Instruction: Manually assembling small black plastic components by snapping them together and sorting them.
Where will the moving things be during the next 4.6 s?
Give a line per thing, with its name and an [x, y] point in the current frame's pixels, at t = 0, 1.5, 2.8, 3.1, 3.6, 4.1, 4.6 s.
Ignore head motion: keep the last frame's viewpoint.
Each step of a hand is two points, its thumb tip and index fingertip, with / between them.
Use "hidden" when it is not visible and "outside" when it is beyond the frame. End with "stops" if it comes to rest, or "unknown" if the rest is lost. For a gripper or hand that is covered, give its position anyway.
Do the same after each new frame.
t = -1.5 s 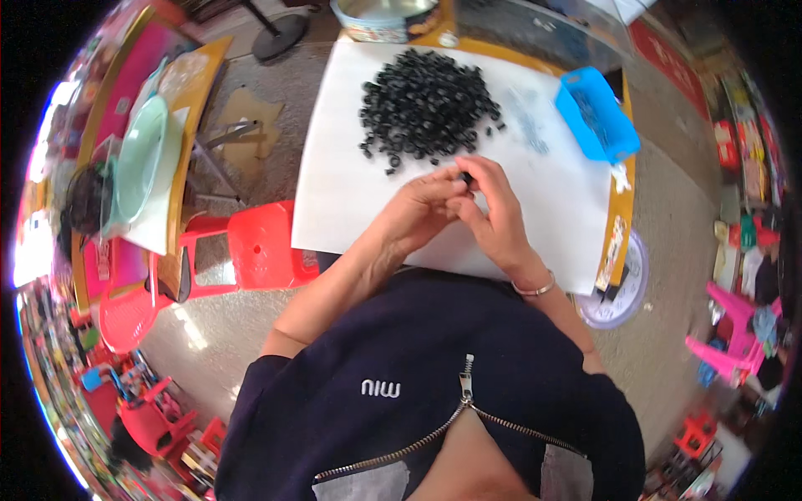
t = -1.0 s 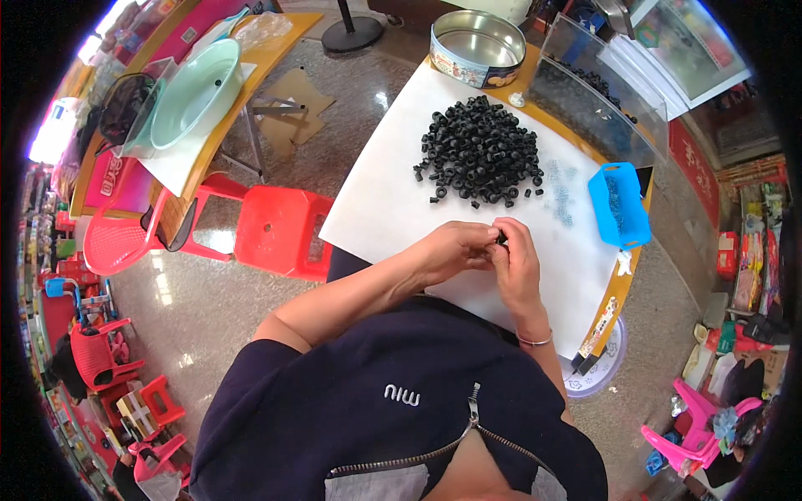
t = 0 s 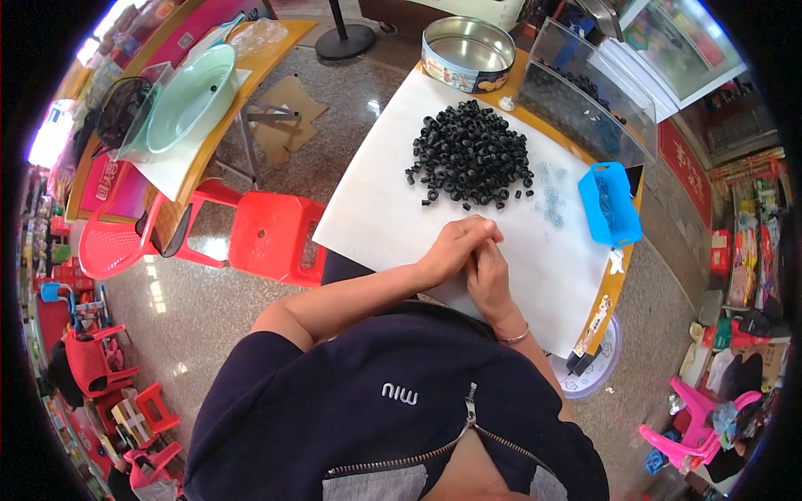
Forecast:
black plastic cap: hidden hidden [464, 211] [474, 218] [480, 221] [477, 224] [473, 217]
left hand: [488, 221]/[496, 237] [471, 214]/[483, 217] [456, 204]/[470, 205] [466, 210]/[480, 210] [473, 217]/[486, 218] [472, 220]/[484, 222] [466, 208]/[481, 212]
right hand: [466, 255]/[470, 236] [508, 207]/[515, 195] [542, 241]/[547, 236] [500, 233]/[498, 227] [486, 229]/[492, 228] [486, 224]/[489, 224] [517, 219]/[515, 217]

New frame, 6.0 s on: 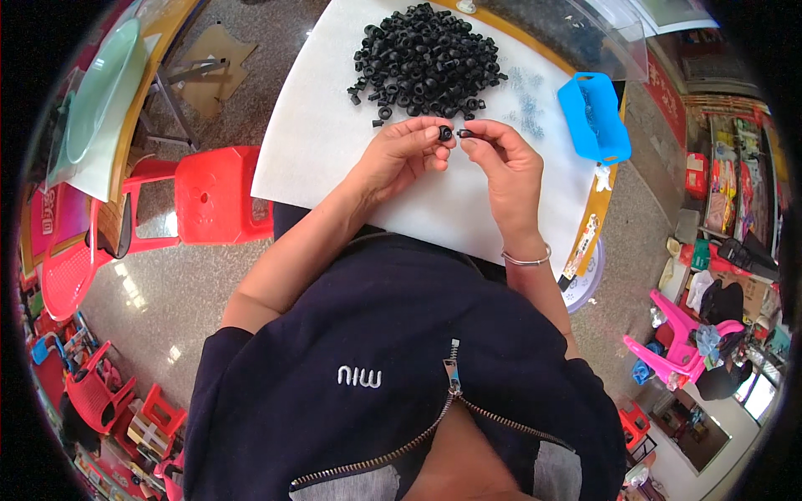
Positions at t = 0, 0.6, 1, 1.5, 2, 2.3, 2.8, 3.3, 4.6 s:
black plastic cap: [445, 133] [447, 135] [450, 137] [450, 138] [452, 144] hidden hidden hidden [483, 154]
small black plastic plunger: [465, 133] [458, 136] [459, 138] [458, 140] hidden hidden hidden hidden [498, 157]
left hand: [433, 128]/[449, 125] [436, 131]/[450, 127] [440, 131]/[452, 130] [443, 133]/[452, 132] [445, 138]/[455, 137] [455, 149]/[462, 146] [452, 144]/[463, 150] [451, 142]/[468, 151] [472, 149]/[484, 144]
right hand: [469, 140]/[468, 126] [466, 142]/[464, 131] [466, 144]/[466, 134] [465, 145]/[465, 133] [466, 150]/[464, 138] [462, 159]/[461, 146] [454, 137]/[443, 130] [462, 143]/[448, 133] [503, 167]/[504, 149]

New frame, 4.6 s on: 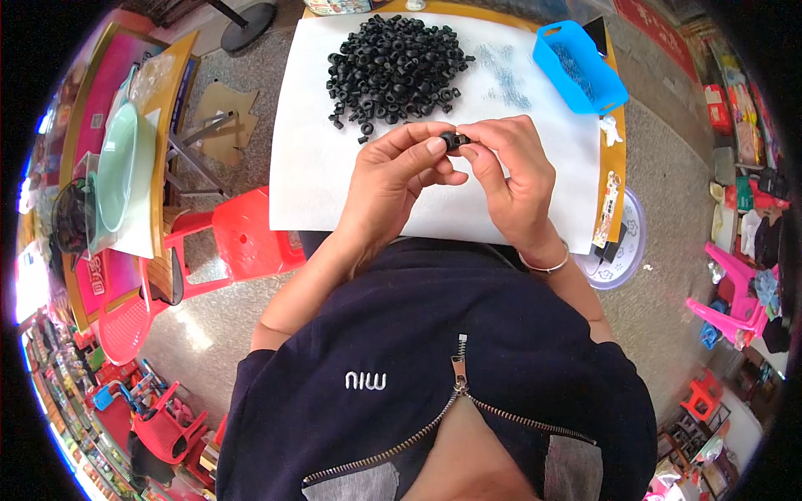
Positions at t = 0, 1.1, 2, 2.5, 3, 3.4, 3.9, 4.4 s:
left hand: [436, 140]/[450, 131] [437, 132]/[453, 130] [433, 123]/[456, 128] [430, 129]/[454, 121] [429, 127]/[444, 116] [440, 137]/[442, 116] [440, 138]/[450, 125] [450, 142]/[455, 128]
right hand: [472, 147]/[464, 130] [468, 142]/[463, 116] [460, 116]/[442, 111] [454, 144]/[447, 122] [466, 143]/[459, 131] [465, 141]/[467, 127] [473, 143]/[470, 130] [481, 142]/[472, 131]

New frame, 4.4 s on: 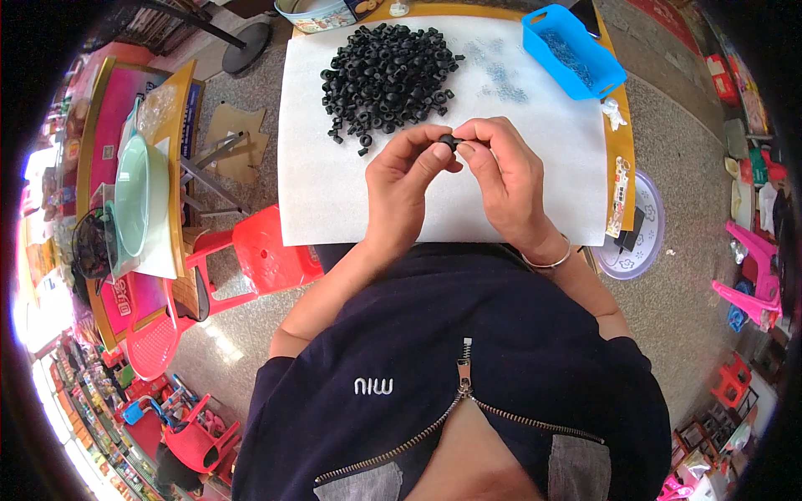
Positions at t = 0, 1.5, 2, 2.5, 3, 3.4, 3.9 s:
black plastic cap: [446, 143] hidden hidden [451, 141] [443, 141] [441, 154] [419, 140]
left hand: [443, 147]/[447, 131] [472, 144]/[485, 170] [480, 155]/[487, 167] [432, 121]/[461, 139] [429, 140]/[445, 139] [428, 142]/[443, 143] [408, 134]/[427, 128]
right hand: [473, 143]/[463, 133] [486, 126]/[451, 138] [471, 120]/[455, 145] [458, 148]/[453, 127] [457, 148]/[453, 133] [452, 157]/[447, 146] [476, 130]/[473, 125]

